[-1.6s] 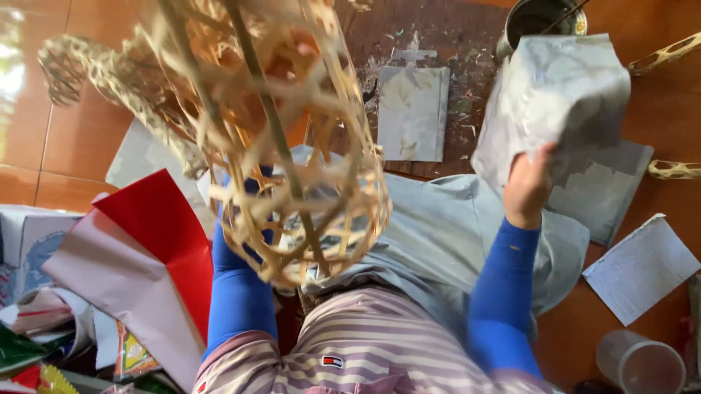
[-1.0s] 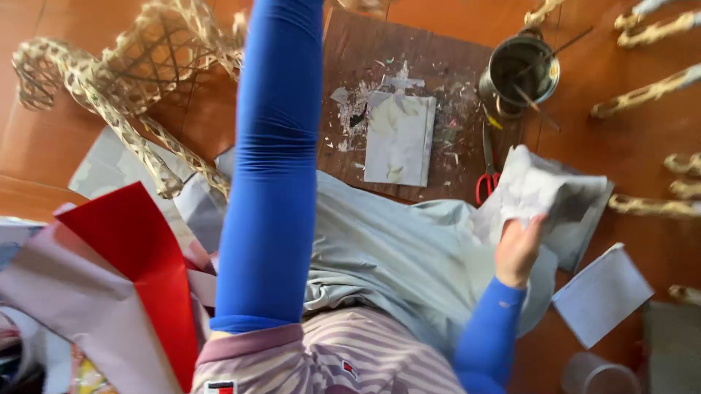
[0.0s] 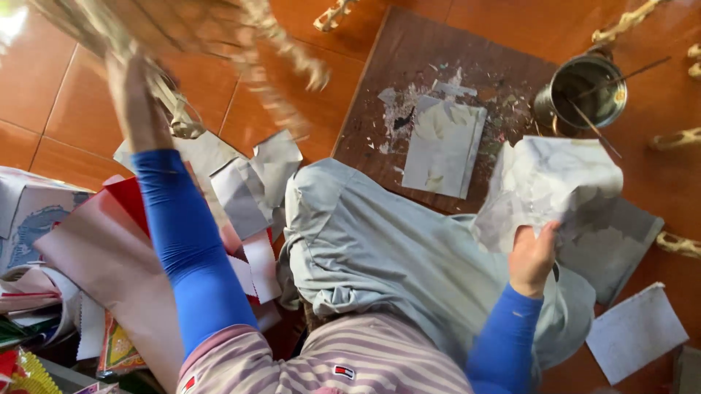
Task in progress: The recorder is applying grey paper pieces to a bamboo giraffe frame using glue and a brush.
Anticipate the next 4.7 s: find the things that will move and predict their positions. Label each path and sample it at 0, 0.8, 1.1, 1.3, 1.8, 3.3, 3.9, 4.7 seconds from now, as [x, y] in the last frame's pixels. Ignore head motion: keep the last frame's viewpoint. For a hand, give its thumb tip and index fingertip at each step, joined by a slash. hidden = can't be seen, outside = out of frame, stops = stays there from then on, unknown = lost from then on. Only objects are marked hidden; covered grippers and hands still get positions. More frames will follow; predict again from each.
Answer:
woven bamboo giraffe frame: [181, 27] [370, 131] [383, 134] [381, 127] [352, 115] [323, 110] [325, 108] [332, 114]
grey paper piece: [551, 192] [549, 203] [477, 164] [451, 142] [427, 128] [394, 114] stops
left hand: [133, 44]/[125, 34] [314, 234]/[334, 191] [333, 217]/[348, 202] [343, 178]/[367, 200] [379, 118]/[378, 104] [366, 100]/[351, 113] [373, 102]/[369, 79] [390, 82]/[394, 81]
right hand: [557, 222]/[539, 197] [528, 240]/[521, 214] [424, 209]/[421, 211] [401, 189]/[405, 152] [383, 190]/[393, 134] [409, 158]/[419, 77] [411, 153]/[422, 82] [406, 143]/[418, 81]

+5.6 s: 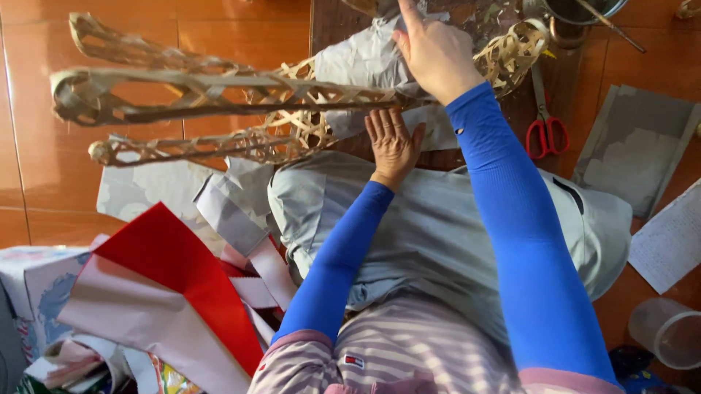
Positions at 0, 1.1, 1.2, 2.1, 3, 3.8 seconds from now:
woven bamboo giraffe frame: [301, 104] [296, 86] [295, 81] [296, 79] [299, 78] [314, 84]
grey paper piece: [361, 74] [378, 95] [390, 97] [395, 92] [393, 100] [344, 73]
left hand: [423, 126]/[393, 102] [394, 66]/[389, 40] [394, 72]/[392, 44] [397, 62]/[371, 66] [387, 50]/[388, 44] outside
right hand: [396, 35]/outside [410, 76]/[429, 26] [441, 68]/[446, 23] [440, 48]/[443, 38] [450, 28]/[440, 20] [385, 139]/[398, 116]

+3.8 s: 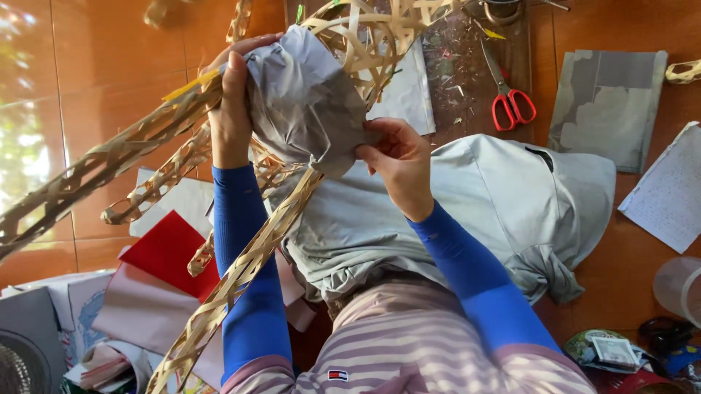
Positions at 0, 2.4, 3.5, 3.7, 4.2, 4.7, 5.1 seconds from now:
woven bamboo giraffe frame: [290, 115] [238, 83] [222, 55] [236, 63] stops
grey paper piece: [305, 101] hidden hidden hidden hidden hidden [185, 33]
thin wooden glue brush: [554, 4] [554, 4] [554, 4] [554, 4] [554, 4] [554, 4] outside
left hand: [232, 55]/[269, 42] [123, 93]/[143, 60] [272, 125]/[287, 110] [306, 118]/[315, 124] [398, 122]/[386, 114] [390, 132]/[372, 123] [382, 140]/[368, 131]
right hand: [359, 150]/[367, 127] [378, 137]/[391, 82] [350, 102]/[345, 79] [393, 112]/[404, 80] [413, 111]/[412, 92] [418, 109]/[419, 82] outside

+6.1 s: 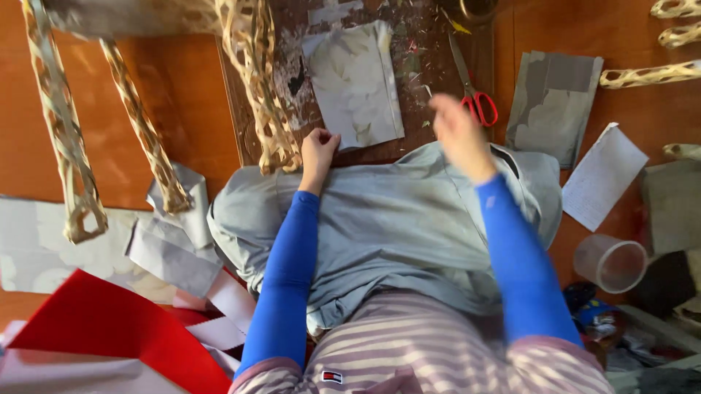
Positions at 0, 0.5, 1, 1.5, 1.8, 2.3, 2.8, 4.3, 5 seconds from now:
thin wooden glue brush: [432, 98] [348, 76] [341, 174] [346, 125] [356, 144] [318, 66] [403, 121] outside [462, 19]
left hand: [338, 135]/[330, 138] [337, 141]/[334, 143] [329, 131]/[335, 131] [331, 140]/[336, 134] [332, 140]/[337, 133] [327, 138]/[332, 131] [329, 138]/[336, 131] [328, 133]/[336, 131] [329, 132]/[345, 133]
right hand: [436, 116]/[432, 106] [380, 111]/[368, 87] [382, 202]/[369, 185] [380, 154]/[371, 132] [394, 170]/[382, 150] [348, 100]/[341, 83] [423, 152]/[414, 137] [456, 28]/[458, 2] [371, 109]/[377, 116]

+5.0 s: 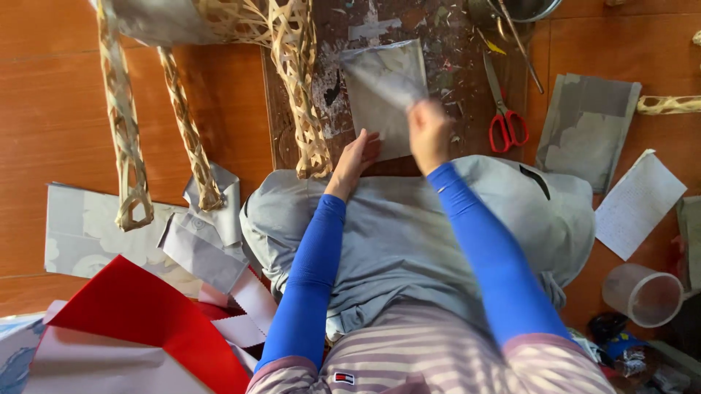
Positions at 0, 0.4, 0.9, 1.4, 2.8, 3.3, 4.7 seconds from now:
woven bamboo giraffe frame: [230, 22] [230, 22] [230, 22] [230, 22] [230, 22] [230, 22] [232, 1]
grey paper piece: [386, 79] [436, 67] [327, 216] [326, 94] [315, 70] [306, 63] [311, 65]
left hand: [363, 131]/[378, 133] [320, 129]/[339, 125] [322, 122]/[326, 112] [266, 100]/[275, 84] [282, 88]/[280, 81] [303, 62]/[289, 38] [322, 70]/[297, 40]
right hand: [410, 109]/[415, 116] [439, 114]/[430, 111] [364, 190]/[362, 189] outside [290, 38]/outside [298, 53]/[345, 8] [338, 80]/[338, 71]

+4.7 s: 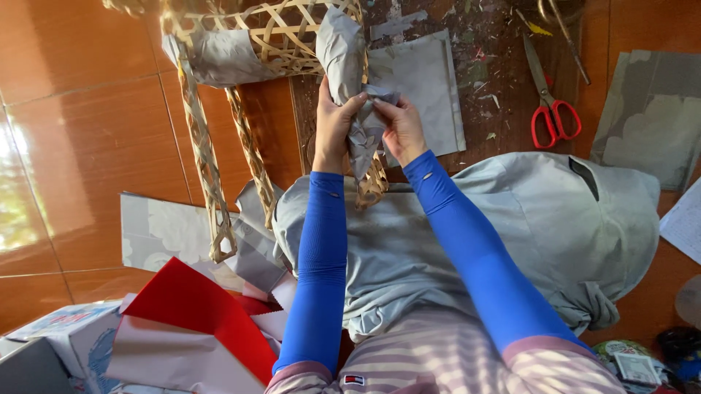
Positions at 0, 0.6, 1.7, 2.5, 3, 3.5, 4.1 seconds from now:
woven bamboo giraffe frame: [279, 42] [282, 39] [281, 50] [272, 58] [282, 56] stops
grey paper piece: [353, 88] [355, 89] [356, 90] [343, 86] [344, 74] [348, 71] [344, 76]
thin wooden glue brush: [570, 42] [571, 42] [409, 127] [455, 127] [464, 125] stops
left hand: [363, 95]/[339, 66] [365, 95]/[342, 70] [351, 87]/[367, 86] [328, 92]/[364, 81] [352, 87]/[324, 71] [349, 86]/[333, 70] [360, 160]/[367, 144]
right hand: [379, 101]/[379, 91] [507, 33]/[518, 2] [432, 161]/[433, 154] [470, 164]/[466, 160] [477, 163]/[472, 160] [477, 163]/[473, 160] [479, 158]/[474, 151]

